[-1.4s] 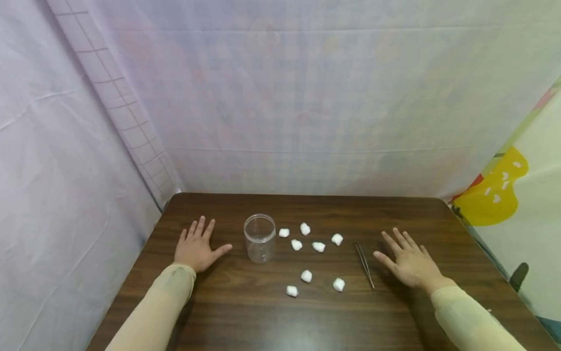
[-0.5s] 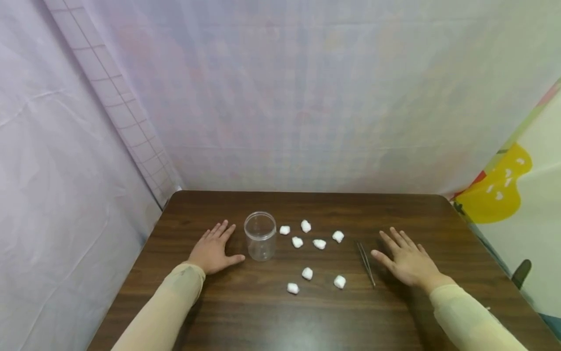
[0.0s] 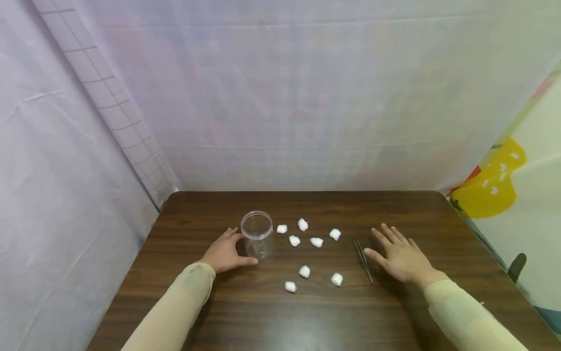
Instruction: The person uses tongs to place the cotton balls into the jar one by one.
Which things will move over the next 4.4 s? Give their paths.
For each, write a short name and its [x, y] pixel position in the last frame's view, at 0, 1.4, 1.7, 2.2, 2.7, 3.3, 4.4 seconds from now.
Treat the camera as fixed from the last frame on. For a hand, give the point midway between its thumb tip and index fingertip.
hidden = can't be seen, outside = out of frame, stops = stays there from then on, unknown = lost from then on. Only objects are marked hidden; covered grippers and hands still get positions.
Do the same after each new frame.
metal tweezers: [363, 260] [363, 256] [362, 253] [360, 248] [358, 248] [356, 264] [348, 271]
right hand: [375, 237] [370, 256] [370, 255] [370, 252] [368, 247] [363, 265] [367, 269]

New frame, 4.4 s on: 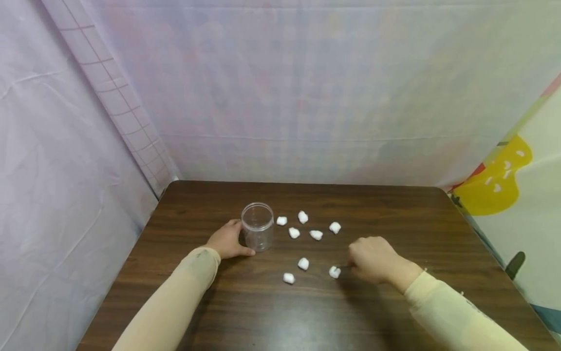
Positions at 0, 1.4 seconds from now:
metal tweezers: [347, 265] [281, 204]
white cotton ball: [335, 272] [267, 209]
right hand: [366, 264] [295, 204]

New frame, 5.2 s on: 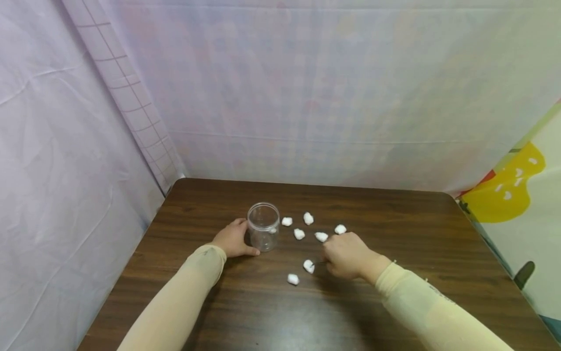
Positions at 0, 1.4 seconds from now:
metal tweezers: [321, 261] [318, 230]
white cotton ball: [309, 266] [305, 232]
right hand: [340, 261] [338, 230]

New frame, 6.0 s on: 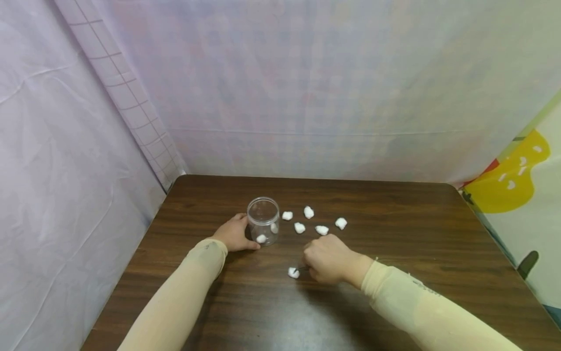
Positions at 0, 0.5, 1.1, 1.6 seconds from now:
metal tweezers: [304, 267] [312, 258] [300, 205] [280, 201]
white cotton ball: [294, 273] [299, 263] [286, 209] [269, 205]
right hand: [324, 264] [330, 256] [316, 208] [300, 203]

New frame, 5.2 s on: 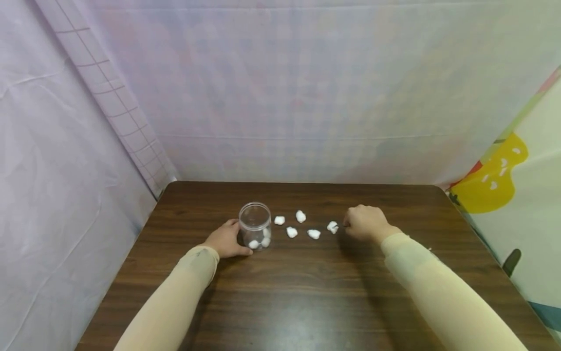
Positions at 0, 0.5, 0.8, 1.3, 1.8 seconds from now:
metal tweezers: [342, 224] [344, 224] [345, 223] [332, 205] [286, 200]
white cotton ball: [332, 227] [332, 225] [334, 224] [318, 205] [273, 203]
right hand: [358, 228] [358, 225] [360, 225] [344, 208] [302, 200]

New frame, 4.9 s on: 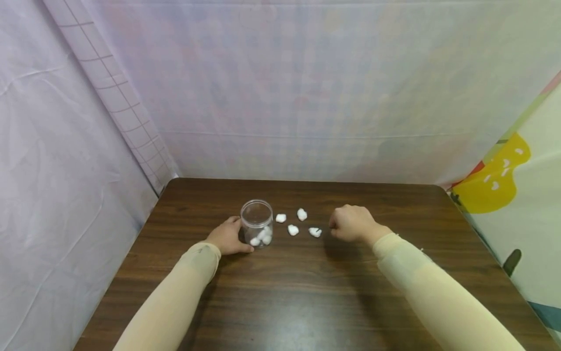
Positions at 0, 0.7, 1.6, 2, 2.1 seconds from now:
metal tweezers: [327, 228] [325, 229] [320, 206] [298, 198] [291, 197]
white cotton ball: [315, 232] [315, 232] [306, 207] [284, 200] [277, 200]
right hand: [344, 230] [343, 231] [331, 207] [312, 198] [307, 198]

